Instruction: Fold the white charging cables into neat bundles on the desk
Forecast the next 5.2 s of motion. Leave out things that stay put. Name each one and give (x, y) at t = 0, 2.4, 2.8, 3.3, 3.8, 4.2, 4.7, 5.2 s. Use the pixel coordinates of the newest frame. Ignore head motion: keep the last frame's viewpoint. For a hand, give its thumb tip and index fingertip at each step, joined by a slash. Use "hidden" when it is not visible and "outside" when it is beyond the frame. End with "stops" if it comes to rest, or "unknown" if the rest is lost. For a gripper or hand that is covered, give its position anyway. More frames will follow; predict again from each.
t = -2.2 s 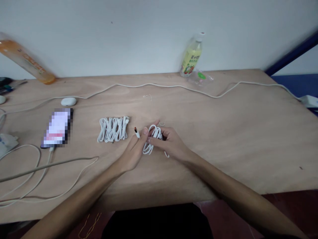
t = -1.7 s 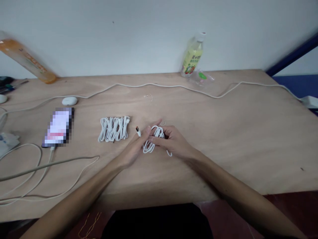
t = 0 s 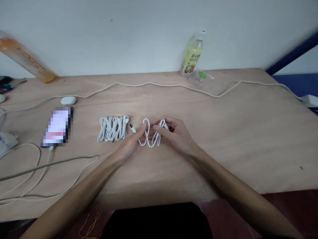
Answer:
left hand: (152, 122)/(162, 120) (149, 123)/(160, 123) (155, 128)/(164, 127) (162, 137)/(165, 131) (162, 137)/(161, 132) (160, 134)/(161, 129) (160, 134)/(162, 133) (160, 134)/(159, 133)
right hand: (151, 127)/(151, 126) (155, 122)/(160, 126) (156, 123)/(157, 125) (156, 121)/(153, 123) (161, 122)/(157, 114) (162, 124)/(156, 116) (156, 119)/(151, 124) (152, 125)/(150, 125)

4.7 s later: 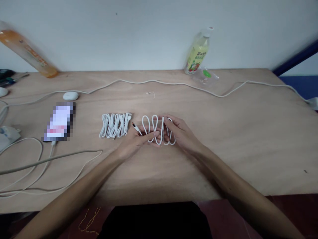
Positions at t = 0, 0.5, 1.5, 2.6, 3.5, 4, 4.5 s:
white USB charging cable: (157, 130) (156, 128) (156, 127) (154, 122) (156, 128) (158, 133) (156, 130)
left hand: (162, 133)/(164, 131) (163, 133)/(161, 131) (160, 128)/(163, 120) (157, 124)/(159, 114) (150, 134)/(161, 116) (153, 126)/(162, 118) (146, 116)/(151, 108)
right hand: (159, 117)/(153, 123) (155, 123)/(152, 123) (162, 114)/(153, 120) (156, 123)/(156, 125) (160, 123)/(162, 130) (162, 123)/(167, 138) (166, 119)/(165, 137)

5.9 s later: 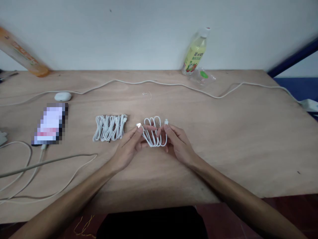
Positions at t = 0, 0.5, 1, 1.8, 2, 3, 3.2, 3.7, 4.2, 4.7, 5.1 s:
left hand: (146, 126)/(156, 131) (153, 134)/(159, 137) (155, 135)/(159, 143) (153, 133)/(160, 135) (153, 132)/(160, 134) (153, 133)/(159, 137) (153, 133)/(159, 138) (153, 133)/(159, 134) stops
right hand: (162, 124)/(157, 138) (156, 132)/(153, 146) (154, 133)/(154, 148) (152, 132)/(154, 149) (153, 132)/(155, 149) (153, 132)/(153, 147) (153, 133)/(152, 146) (153, 133)/(152, 146) (153, 134)/(154, 148) (153, 134)/(152, 146) (152, 132)/(151, 145)

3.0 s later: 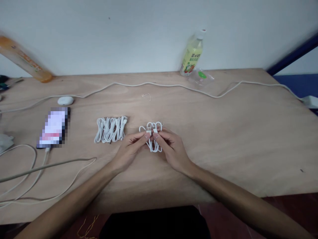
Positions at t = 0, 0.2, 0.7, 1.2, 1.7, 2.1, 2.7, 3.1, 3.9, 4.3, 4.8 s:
left hand: (152, 134)/(159, 138) (152, 133)/(159, 138) (152, 133)/(159, 134) (152, 134)/(158, 135) (152, 133)/(158, 134) (151, 133)/(158, 134) (154, 134)/(156, 133) (150, 133)/(157, 132) (149, 132)/(159, 131) (155, 136)/(151, 140) (157, 139)/(146, 142)
right hand: (152, 133)/(152, 147) (152, 133)/(151, 146) (152, 134)/(152, 147) (152, 134)/(154, 148) (152, 134)/(151, 146) (151, 133)/(151, 146) (152, 134)/(154, 145) (156, 131)/(152, 144) (161, 125)/(155, 141) (159, 129)/(153, 144) (157, 132)/(155, 145)

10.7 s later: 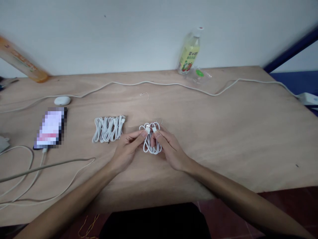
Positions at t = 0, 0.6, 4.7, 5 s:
left hand: (150, 131)/(154, 145) (150, 131)/(153, 145) (146, 127)/(147, 131) (146, 127)/(147, 132)

